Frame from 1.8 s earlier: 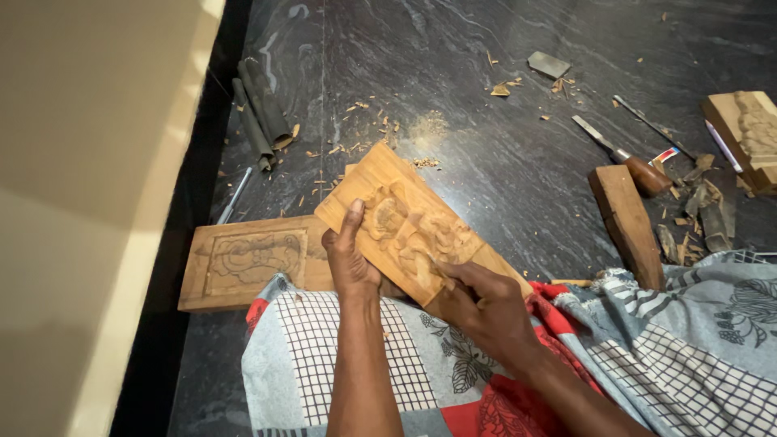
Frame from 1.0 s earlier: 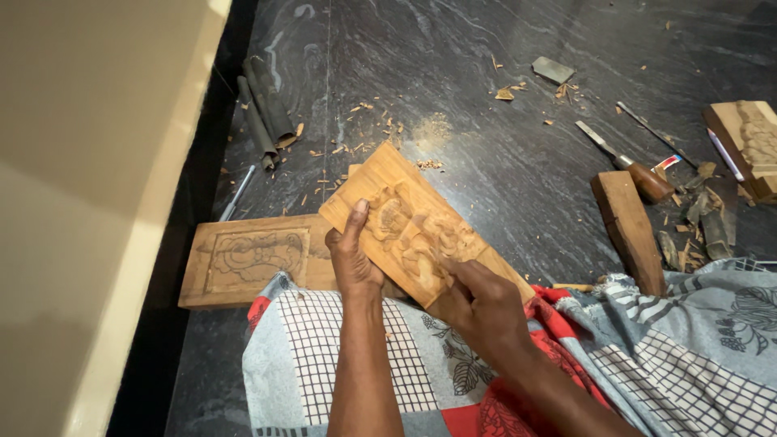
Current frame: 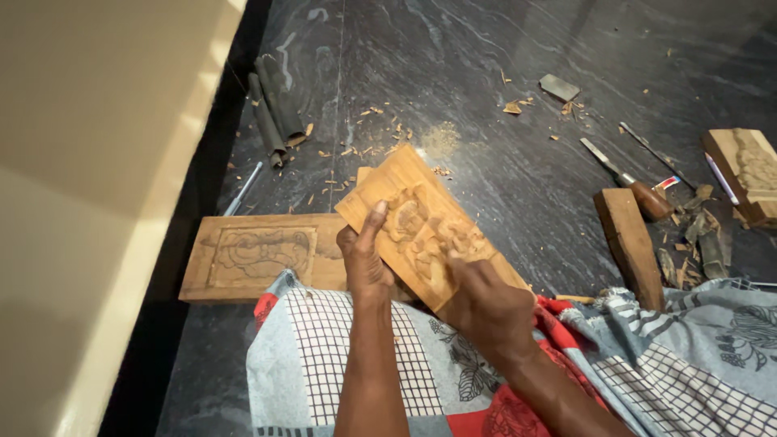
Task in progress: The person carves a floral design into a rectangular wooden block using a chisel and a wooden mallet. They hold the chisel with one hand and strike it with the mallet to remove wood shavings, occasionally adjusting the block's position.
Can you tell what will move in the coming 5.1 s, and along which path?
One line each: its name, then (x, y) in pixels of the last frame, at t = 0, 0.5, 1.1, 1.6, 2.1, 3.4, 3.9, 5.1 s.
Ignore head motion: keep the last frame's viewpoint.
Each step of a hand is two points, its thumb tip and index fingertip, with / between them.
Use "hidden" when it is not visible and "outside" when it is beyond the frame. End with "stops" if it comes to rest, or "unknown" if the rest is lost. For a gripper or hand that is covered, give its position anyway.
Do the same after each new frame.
small wooden-handled carving chisel: (454, 259) (460, 264) (455, 252) (448, 260) (547, 276) (512, 240) (490, 273) (469, 300)
right hand: (461, 283)/(455, 256) (469, 285)/(459, 269) (480, 260)/(460, 257) (463, 295)/(447, 266) (553, 270)/(537, 230) (461, 248)/(458, 240) (450, 258)/(453, 250) (448, 264)/(456, 268)

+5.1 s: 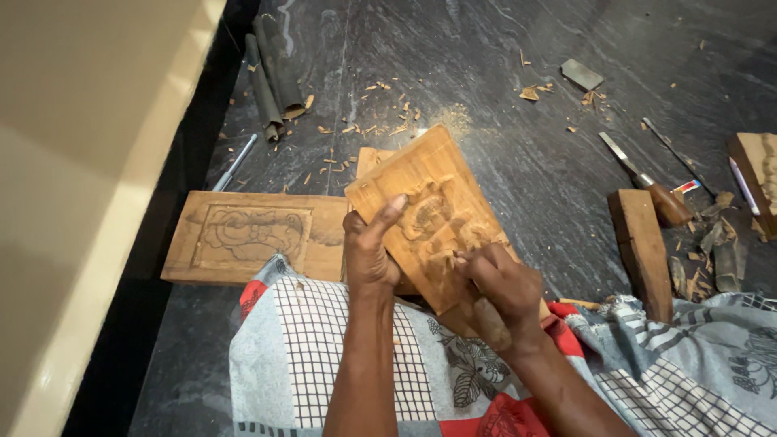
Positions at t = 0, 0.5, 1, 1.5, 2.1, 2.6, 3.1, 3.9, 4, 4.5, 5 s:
wooden block with carved floral relief: (443, 233) (441, 234) (438, 232) (439, 231) (432, 236) (429, 235) (429, 236) (430, 242) (432, 243) (435, 240) (435, 238)
small wooden-handled carving chisel: (482, 308) (548, 275) (495, 306) (491, 306) (461, 271) (489, 274) (474, 264) (483, 268) (485, 256) (487, 250) (468, 264)
right hand: (460, 266)/(470, 273) (496, 249)/(493, 244) (466, 275)/(473, 272) (464, 269)/(472, 274) (448, 251)/(456, 254) (458, 250)/(485, 272) (451, 255)/(450, 247) (455, 254)/(467, 259) (457, 252)/(462, 252) (459, 247)/(453, 234) (446, 253)/(453, 250)

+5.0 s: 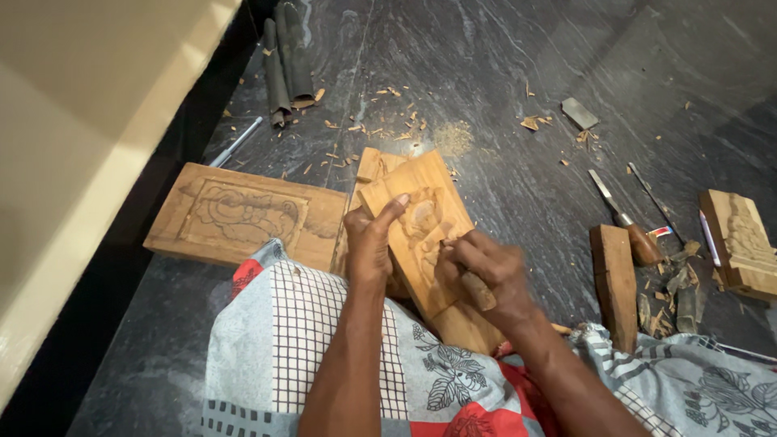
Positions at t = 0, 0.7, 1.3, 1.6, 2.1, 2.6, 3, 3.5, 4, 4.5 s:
small wooden-handled carving chisel: (469, 279) (493, 266) (480, 258) (479, 262) (480, 280) (494, 265) (477, 269) (486, 270) (484, 261) (524, 259)
right hand: (448, 265)/(456, 264) (463, 261)/(462, 262) (452, 253)/(455, 245) (454, 263)/(452, 248) (462, 283)/(460, 266) (466, 258)/(466, 253) (458, 274)/(456, 254) (458, 269)/(460, 258) (452, 255)/(456, 249) (481, 256)/(483, 260)

